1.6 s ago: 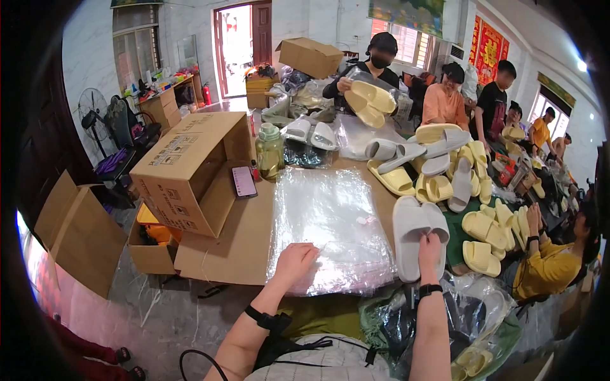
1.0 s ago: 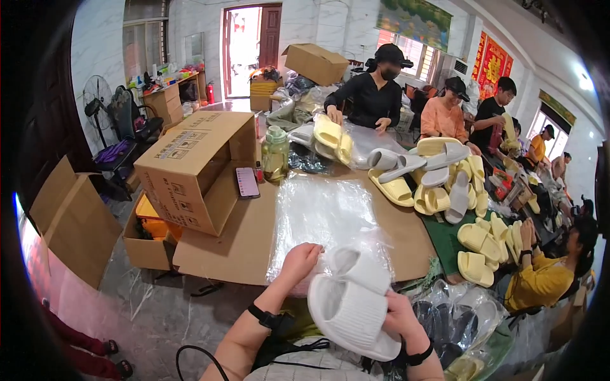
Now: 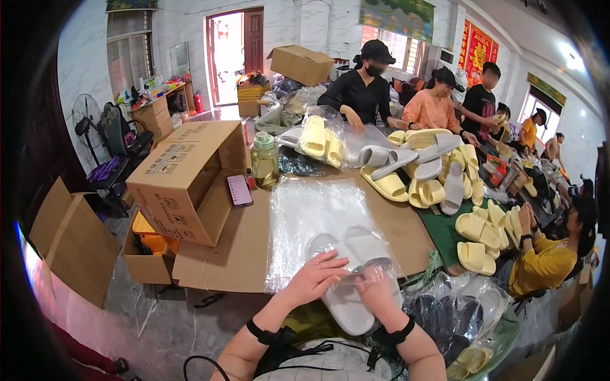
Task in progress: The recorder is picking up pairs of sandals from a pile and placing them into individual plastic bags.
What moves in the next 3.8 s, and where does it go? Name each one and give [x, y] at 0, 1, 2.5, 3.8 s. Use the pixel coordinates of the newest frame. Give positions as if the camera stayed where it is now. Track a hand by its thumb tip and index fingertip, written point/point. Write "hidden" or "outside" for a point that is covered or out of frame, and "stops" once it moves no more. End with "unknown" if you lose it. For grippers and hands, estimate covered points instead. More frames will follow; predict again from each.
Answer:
pair of light gray sandals: [351, 276] [334, 234] [334, 234] [328, 230]
left hand: [339, 279]/[348, 272] [280, 266]/[283, 271] [290, 274]/[288, 261] [312, 283]/[304, 256]
right hand: [354, 280]/[361, 278] [360, 316]/[362, 316] [385, 270]/[385, 262] [321, 230]/[340, 228]

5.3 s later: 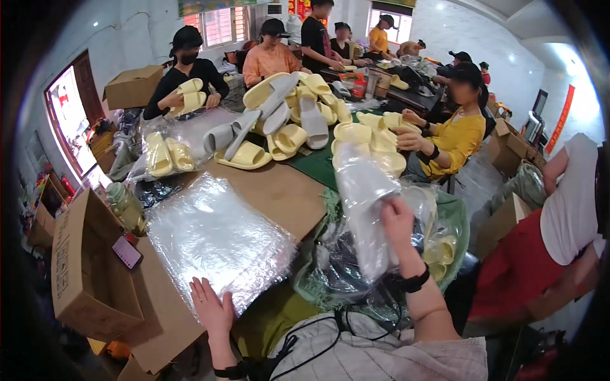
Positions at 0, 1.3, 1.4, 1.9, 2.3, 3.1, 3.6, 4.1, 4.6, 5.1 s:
pair of light gray sandals: [367, 210] [419, 218] stops
clear plastic bag: [368, 211] [419, 217] stops
pair of yellow sandals: [371, 172] [371, 172] [371, 172] [326, 165] [275, 168] [223, 246] [229, 242] [288, 214] [311, 238] [312, 256]
right hand: [385, 206]/[381, 204] [407, 200]/[411, 201] [364, 201]/[374, 196] [328, 171]/[333, 175] [299, 182]/[297, 188] [244, 248]/[239, 230] [226, 241]/[237, 234] [289, 209]/[301, 212] [319, 232]/[323, 235] [321, 254]/[325, 251]

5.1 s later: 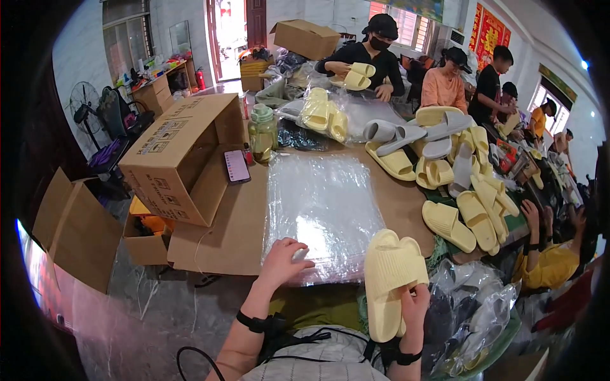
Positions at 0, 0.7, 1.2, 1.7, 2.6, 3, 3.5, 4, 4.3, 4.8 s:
pair of yellow sandals: [395, 282] [388, 283] [384, 284] [359, 291] [338, 211] [330, 216] stops
clear plastic bag: [322, 219] [323, 220] [323, 219] [326, 216] [339, 214] [324, 216] [318, 218] [311, 218] [324, 222] [323, 223]
left hand: [310, 263]/[304, 250] [304, 249]/[303, 247] [309, 259]/[307, 253] [318, 246]/[318, 242] [310, 249]/[312, 245] [291, 264]/[292, 248] [263, 265]/[273, 253] [262, 253]/[264, 246] [267, 243]/[270, 239] [270, 256]/[273, 251]
right hand: [402, 286]/[405, 285] [397, 286]/[400, 284] [393, 289]/[397, 283] [365, 294]/[372, 292] [333, 211]/[338, 208] [339, 270]/[340, 258] [364, 262]/[356, 250] [372, 265]/[360, 248] [376, 269]/[369, 256] [374, 270]/[368, 264]

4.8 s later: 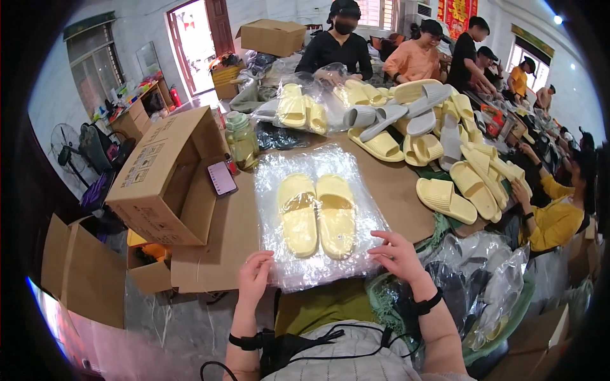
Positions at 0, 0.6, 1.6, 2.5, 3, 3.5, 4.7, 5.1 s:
pair of yellow sandals: [317, 215] [317, 215] [317, 215] [321, 208] [325, 211] [435, 231] [506, 276] [506, 276]
clear plastic bag: [319, 219] [317, 214] [329, 208] [327, 208] [329, 207] [435, 230] [505, 278] [505, 278]
left hand: [271, 263]/[273, 258] [271, 257]/[273, 260] [307, 262]/[303, 238] [292, 260]/[286, 236] [294, 260]/[275, 232] [299, 261]/[286, 238] [302, 260]/[289, 237] [302, 265]/[288, 242]
right hand: [378, 259]/[371, 254] [375, 225]/[381, 233] [335, 256]/[334, 236] [304, 205]/[314, 203] [316, 201]/[320, 203] [443, 231]/[443, 224] [466, 216]/[472, 214] [444, 198]/[469, 179]

